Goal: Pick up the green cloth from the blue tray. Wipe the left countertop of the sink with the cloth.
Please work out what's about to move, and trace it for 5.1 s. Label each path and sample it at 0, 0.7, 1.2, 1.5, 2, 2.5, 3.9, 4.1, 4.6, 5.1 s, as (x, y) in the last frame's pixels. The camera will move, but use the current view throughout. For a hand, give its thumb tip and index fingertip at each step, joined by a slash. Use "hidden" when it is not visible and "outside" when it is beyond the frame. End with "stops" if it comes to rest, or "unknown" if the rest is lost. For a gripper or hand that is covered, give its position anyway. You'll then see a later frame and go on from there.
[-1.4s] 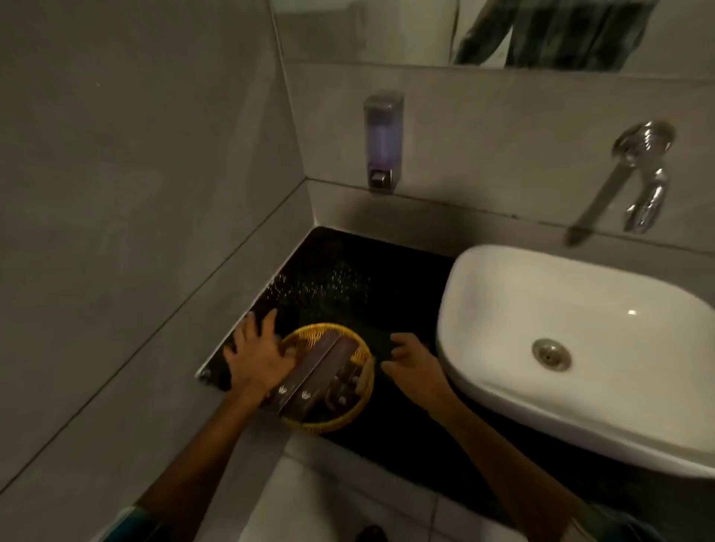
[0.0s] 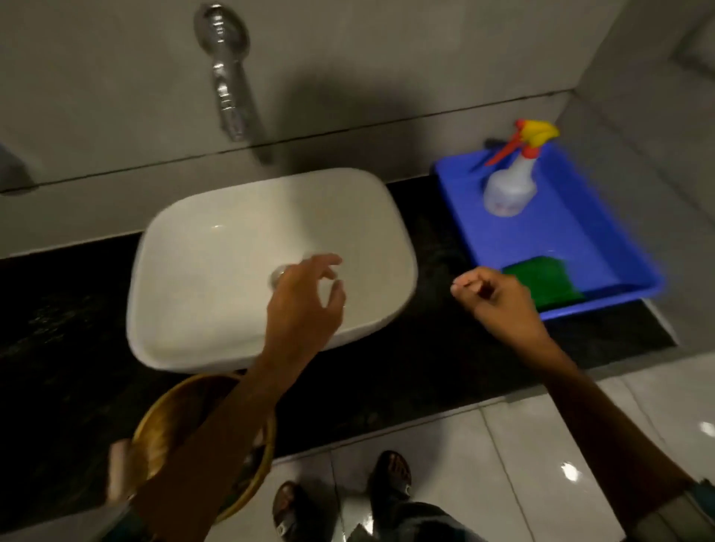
folded green cloth: (542, 283) (537, 278) (381, 268) (74, 363) (52, 374) (14, 330) outside (46, 310) (86, 307) (2, 405)
left hand: (339, 283)/(340, 260) (516, 312)/(518, 296) (338, 271)/(337, 253) (73, 359)/(83, 357) outside outside outside outside outside outside
right hand: (455, 290)/(456, 291) (531, 283)/(552, 276) (400, 251)/(391, 235) (95, 338)/(105, 311) (39, 399)/(65, 354) (11, 362)/(11, 332) outside (49, 330)/(51, 298) (60, 331)/(76, 297) (15, 432)/outside

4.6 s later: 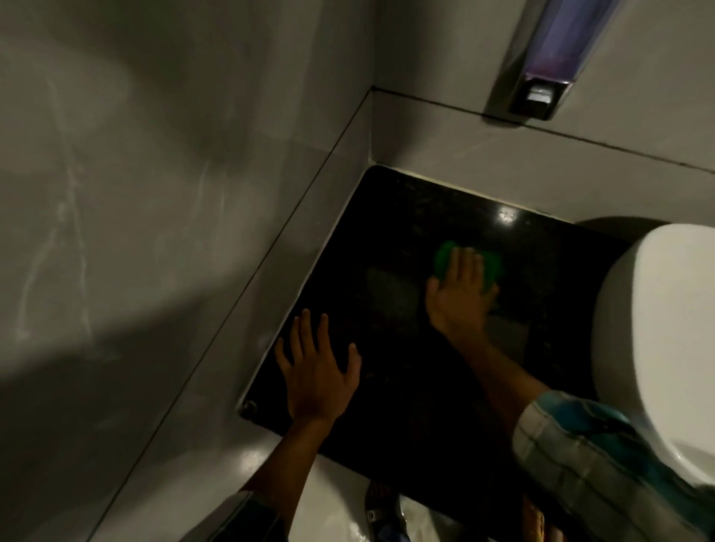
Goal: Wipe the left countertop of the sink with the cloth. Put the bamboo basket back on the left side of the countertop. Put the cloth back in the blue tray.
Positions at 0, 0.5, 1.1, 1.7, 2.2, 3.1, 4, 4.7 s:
round bamboo basket: (544, 525) (544, 525) (544, 525) (544, 525) outside (419, 392) (496, 427) hidden
folded green cloth: (467, 269) (381, 330) (373, 375) (489, 287) (487, 288) (487, 288) (613, 280) outside
left hand: (352, 346)/(323, 318) (312, 409)/(285, 383) (311, 412)/(290, 385) (433, 391)/(424, 358) (589, 522)/(536, 510) (398, 303)/(379, 292) (614, 263)/(611, 253) outside
right hand: (433, 280)/(458, 252) (384, 367)/(382, 320) (365, 412)/(359, 362) (453, 314)/(475, 280) outside (518, 348)/(523, 346) (640, 291)/(649, 283) outside

